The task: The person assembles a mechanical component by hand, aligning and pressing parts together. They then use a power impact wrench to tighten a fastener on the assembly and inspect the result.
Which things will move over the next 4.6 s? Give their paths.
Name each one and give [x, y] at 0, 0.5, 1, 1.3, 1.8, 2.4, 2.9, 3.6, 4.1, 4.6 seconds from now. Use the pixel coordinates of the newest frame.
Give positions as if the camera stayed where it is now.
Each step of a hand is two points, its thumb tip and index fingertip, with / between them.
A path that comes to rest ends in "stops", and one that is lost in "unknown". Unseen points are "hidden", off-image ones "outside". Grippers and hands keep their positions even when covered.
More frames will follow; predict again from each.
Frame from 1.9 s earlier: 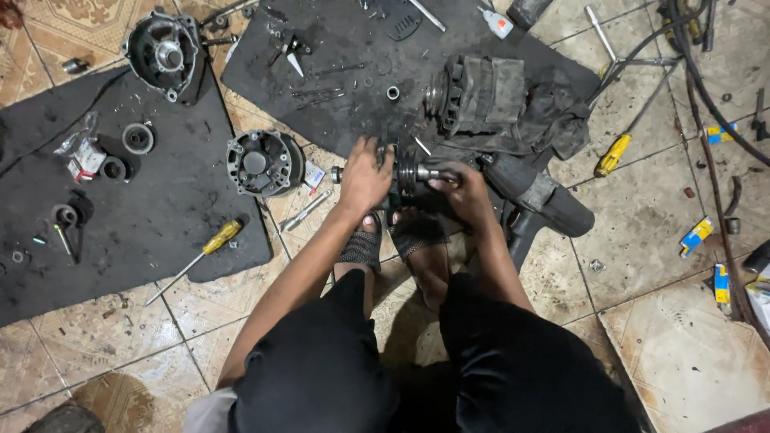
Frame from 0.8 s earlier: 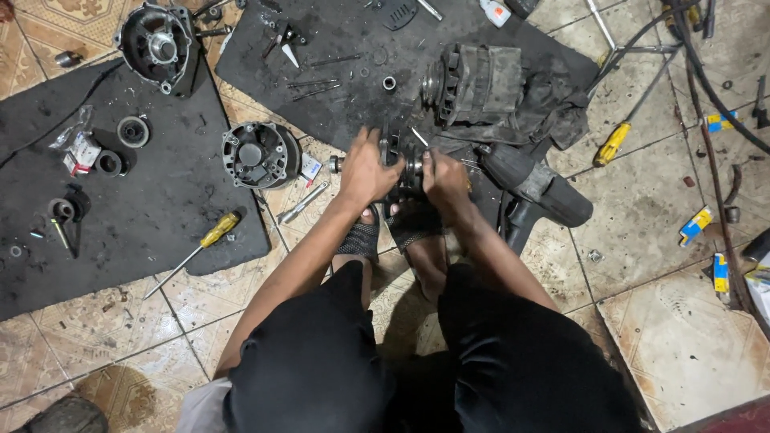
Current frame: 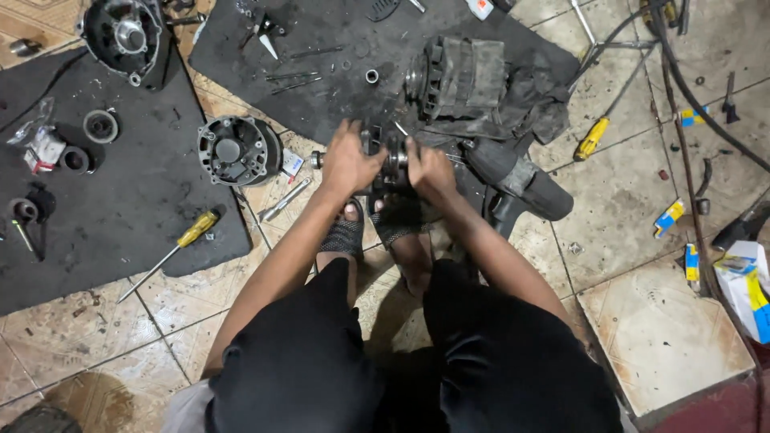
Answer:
alternator rotor assembly with pulley: [377, 159] [371, 160] [366, 163] [365, 166] [371, 160] [361, 143] [358, 155] [356, 169] [356, 169] [352, 163]
grey rag: [533, 103] [533, 103] [533, 103] [533, 103] [533, 103] [533, 103] [533, 103] [649, 91] [157, 167] [308, 146]
left hand: [382, 152]/[360, 128] [376, 149]/[355, 130] [345, 130]/[345, 135] [362, 150]/[344, 139] [370, 150]/[356, 137] [367, 127]/[354, 114] [379, 135]/[363, 114] [615, 66]/[621, 46] [1, 168]/[39, 87] [312, 182]/[299, 136]
right hand: [407, 146]/[411, 153] [409, 153]/[410, 154] [386, 183]/[380, 135] [380, 154]/[399, 158] [404, 146]/[415, 164] [522, 206]/[550, 214] [500, 200]/[506, 201] [508, 211]/[507, 212] [502, 205]/[507, 211] [505, 200]/[522, 212]

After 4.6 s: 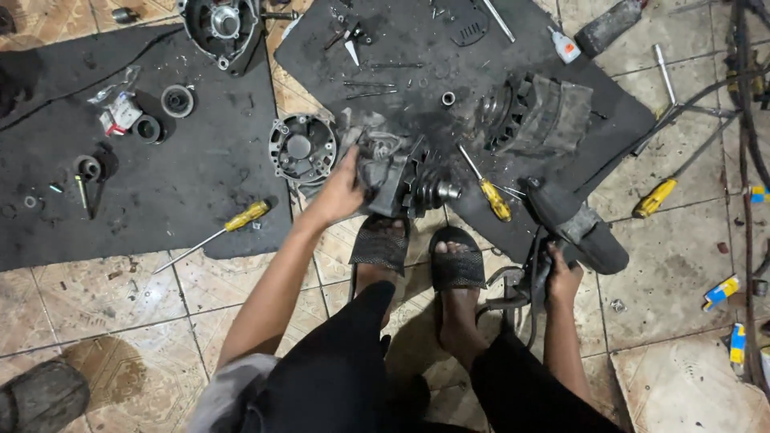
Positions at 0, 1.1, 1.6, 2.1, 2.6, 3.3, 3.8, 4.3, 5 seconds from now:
alternator rotor assembly with pulley: [407, 180] [444, 173] [454, 163] [433, 166] [420, 182] [421, 173] [421, 174] [422, 174] [427, 172]
black impact wrench: [573, 226] [546, 232] [522, 244] [532, 239] [551, 260] [539, 258] [506, 267] [507, 262] [511, 234]
grey rag: [367, 156] [409, 139] [416, 138] [412, 151] [395, 164] [402, 154] [406, 153] [406, 153] [414, 154]
chrome socket: [448, 191] [448, 191] [448, 191] [448, 191] [448, 191] [448, 191] [448, 191] [448, 191] [467, 185]
short yellow screwdriver: [487, 189] [487, 189] [487, 189] [487, 189] [487, 189] [485, 171] [505, 163] stops
left hand: [364, 192]/[358, 145] [401, 192]/[419, 132] [416, 191]/[436, 129] [416, 159]/[420, 151] [391, 207]/[400, 170] [401, 208]/[394, 138] [399, 203]/[413, 142] [397, 205]/[412, 145] [411, 207]/[420, 139]
right hand: [552, 240]/[566, 254] [535, 267]/[552, 253] [533, 277]/[546, 265] [531, 284]/[542, 274] [531, 296]/[537, 285] [517, 297]/[520, 278] [505, 313]/[513, 299] [511, 302]/[506, 295] [515, 266]/[508, 264]

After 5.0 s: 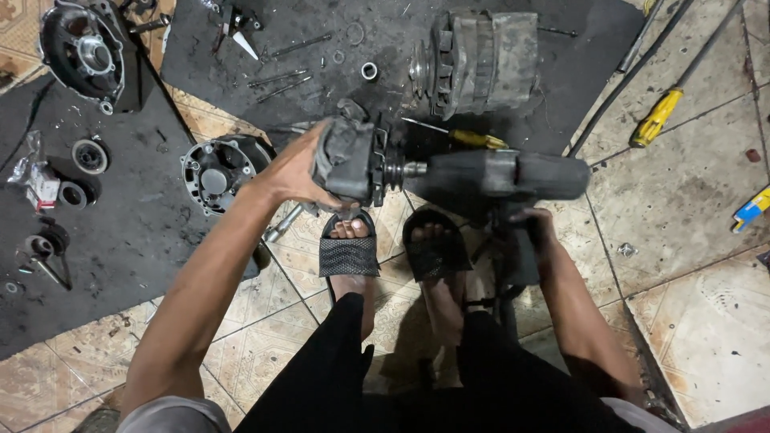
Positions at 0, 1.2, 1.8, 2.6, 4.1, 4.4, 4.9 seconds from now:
alternator rotor assembly with pulley: [361, 164] [344, 176] [348, 173] [346, 172] [352, 176] [354, 173] [349, 176]
grey rag: [337, 149] [310, 163] [322, 160] [316, 162] [321, 167] stops
chrome socket: [414, 168] [397, 173] [393, 175] [397, 169] [408, 178] stops
left hand: [353, 211]/[349, 115] [322, 213]/[303, 139] [331, 201]/[305, 128] [308, 131]/[323, 150] [313, 138]/[338, 166] [314, 130]/[345, 162] [339, 203]/[335, 123]
right hand: [511, 219]/[505, 217] [515, 214]/[509, 209] [504, 231]/[499, 214] [499, 241]/[495, 222] [509, 217]/[505, 202] [507, 227]/[502, 205] [510, 232]/[495, 216]

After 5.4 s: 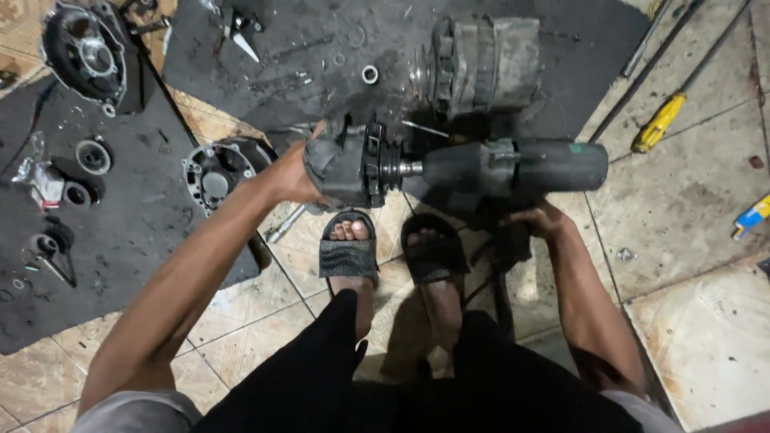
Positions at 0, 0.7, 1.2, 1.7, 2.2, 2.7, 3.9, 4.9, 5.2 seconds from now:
black impact wrench: [502, 172] [502, 171] [502, 167] [505, 188] [611, 217] [605, 181] [590, 187] stops
grey rag: [327, 160] [328, 155] [325, 147] [328, 157] [338, 158] [325, 148] [319, 137] stops
chrome socket: [411, 167] [412, 166] [412, 161] [411, 176] [479, 190] stops
left hand: [347, 194]/[347, 126] [347, 195]/[353, 143] [343, 188]/[354, 147] [340, 200]/[349, 153] [329, 194]/[351, 157] [345, 230]/[321, 127] [351, 183]/[318, 131] stops
right hand: [509, 233]/[504, 215] [512, 227]/[501, 212] [511, 230]/[499, 218] [508, 251]/[506, 219] [592, 264]/[584, 247] [579, 205]/[585, 221] [388, 189]/[391, 162] stops

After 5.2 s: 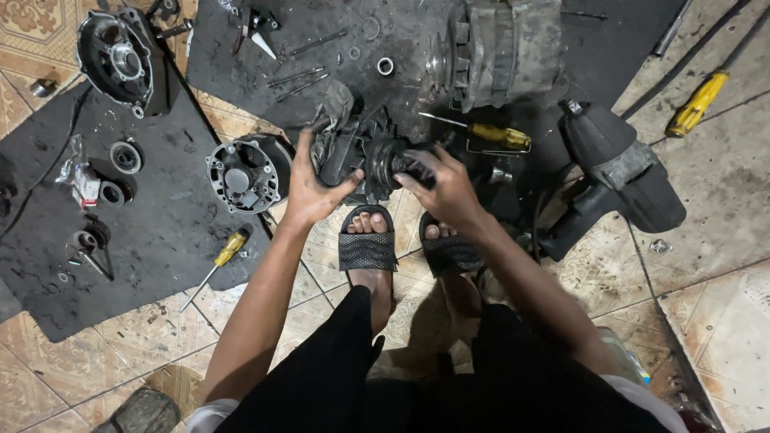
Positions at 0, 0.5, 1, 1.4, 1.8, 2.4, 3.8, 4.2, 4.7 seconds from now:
alternator rotor assembly with pulley: [367, 162] [357, 169] [361, 174] [364, 173] [364, 168] [380, 163] [380, 152] [382, 154] [385, 148]
grey rag: [332, 126] [284, 162] [183, 256] [280, 192] [272, 246] [267, 219] [244, 254] stops
left hand: [365, 171]/[330, 119] [242, 152]/[246, 147] outside [331, 223]/[285, 172] [321, 175]/[309, 152] [259, 224]/[246, 215] [349, 162]/[347, 118] [349, 161]/[348, 119] [357, 165]/[363, 125]
right hand: [400, 179]/[406, 153] [377, 198]/[390, 143] [400, 204]/[400, 149] [405, 207]/[404, 147] [385, 156]/[423, 144] [419, 167]/[430, 145] [408, 186]/[434, 138] [406, 193]/[415, 140] [427, 166]/[433, 183]

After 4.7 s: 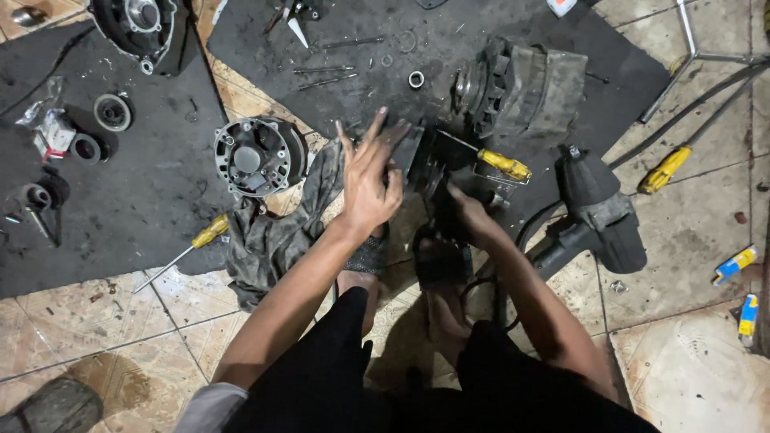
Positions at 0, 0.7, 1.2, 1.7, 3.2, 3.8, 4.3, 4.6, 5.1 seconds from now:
alternator rotor assembly with pulley: [411, 159] [414, 162] [413, 160] [416, 165] [412, 165] [409, 169] [423, 171] [431, 169] [415, 158]
left hand: [392, 168]/[408, 132] [390, 169]/[409, 134] [392, 169]/[412, 134] [385, 165]/[407, 131] [390, 173]/[408, 140] [386, 170]/[406, 140] [434, 182]/[443, 154] [425, 179]/[437, 152] [428, 168]/[425, 148]
right hand: [444, 183]/[439, 201] [442, 197]/[465, 163] [437, 194]/[461, 166] [427, 199]/[444, 167] [420, 207]/[459, 168] [509, 127]/[551, 101] [522, 115]/[540, 95] [431, 212]/[469, 149] [515, 152]/[539, 128]

